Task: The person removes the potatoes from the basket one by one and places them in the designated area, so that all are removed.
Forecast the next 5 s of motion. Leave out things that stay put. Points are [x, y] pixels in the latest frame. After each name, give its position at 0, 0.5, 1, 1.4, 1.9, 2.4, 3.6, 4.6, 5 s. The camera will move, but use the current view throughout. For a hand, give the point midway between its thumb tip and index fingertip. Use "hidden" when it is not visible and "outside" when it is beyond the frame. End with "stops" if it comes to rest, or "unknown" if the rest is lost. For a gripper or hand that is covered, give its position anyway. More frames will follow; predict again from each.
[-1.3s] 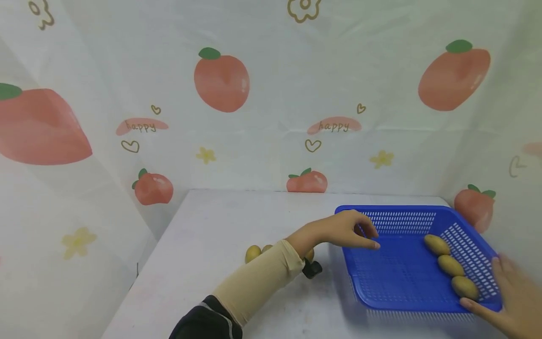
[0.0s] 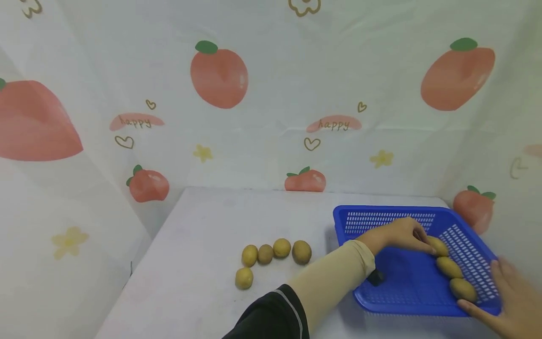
oval yellow potato: [438, 247] [438, 247] [436, 245] [435, 244] [436, 247] [435, 247] [429, 260] [442, 234] [416, 228]

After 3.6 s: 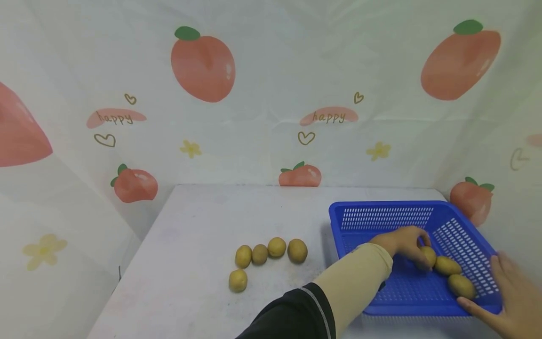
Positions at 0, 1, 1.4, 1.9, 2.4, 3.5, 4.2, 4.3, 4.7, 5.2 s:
oval yellow potato: [427, 257] [442, 233] [416, 229] [344, 240] [299, 257] [261, 272] [258, 279] [258, 279] [259, 281] [261, 285]
left hand: [431, 261] [449, 236] [422, 233] [348, 243] [303, 262] [263, 278] [258, 283] stops

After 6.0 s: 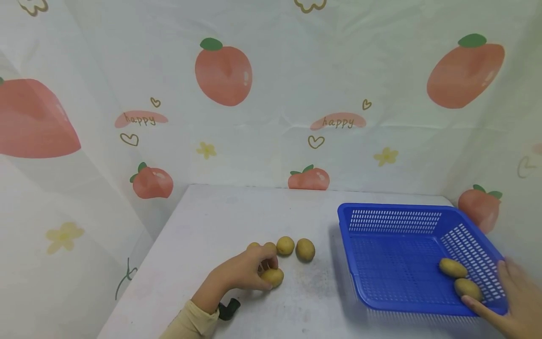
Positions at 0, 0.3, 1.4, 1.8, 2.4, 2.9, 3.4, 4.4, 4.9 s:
left hand: [270, 281] [269, 279] [283, 265] [306, 258] [357, 258] [415, 247] [447, 236] [445, 251] [452, 260]

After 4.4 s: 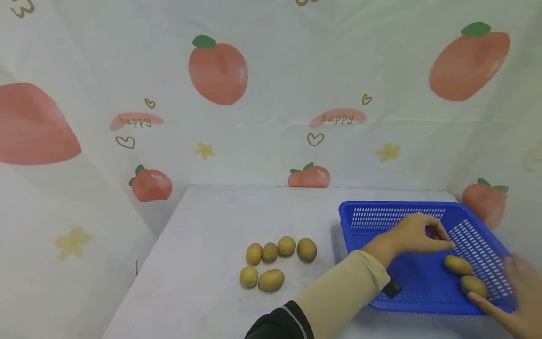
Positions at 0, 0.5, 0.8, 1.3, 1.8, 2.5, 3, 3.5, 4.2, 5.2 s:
oval yellow potato: [458, 266] [458, 266] [458, 266] [458, 267] [461, 266] [460, 267] hidden hidden [456, 278] [455, 279]
left hand: [452, 249] [458, 259] [458, 260] [465, 264] stops

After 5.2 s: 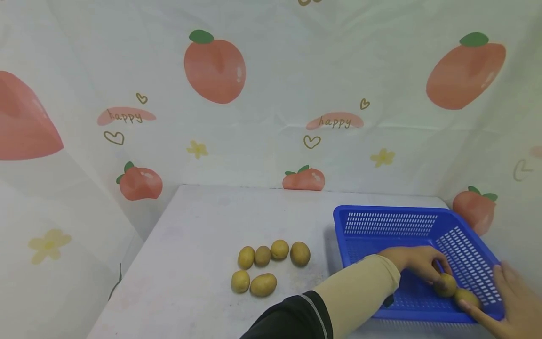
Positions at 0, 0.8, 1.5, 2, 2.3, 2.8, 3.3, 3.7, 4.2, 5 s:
oval yellow potato: [445, 285] [449, 282] [463, 273] [477, 275] [472, 271] [421, 260] [376, 257] [353, 257] [321, 254] [290, 258]
left hand: [446, 284] [451, 281] [463, 270] [478, 272] [471, 270] [421, 262] [374, 258] [350, 258] [318, 256] [289, 259]

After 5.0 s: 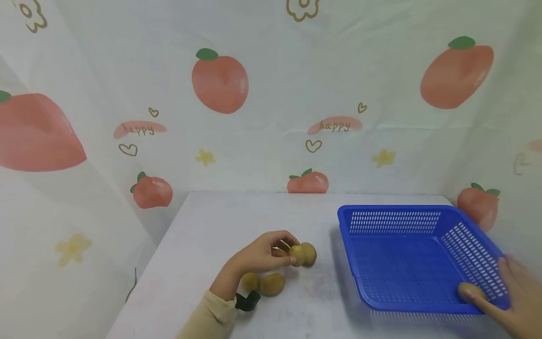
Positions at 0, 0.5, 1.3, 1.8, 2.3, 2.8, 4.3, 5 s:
oval yellow potato: [296, 255] [293, 261] [293, 271] [293, 272] [294, 276] [293, 278] [290, 273] [290, 273]
left hand: [296, 257] [294, 264] [292, 272] [292, 273] [294, 276] [293, 277] [294, 265] [317, 258]

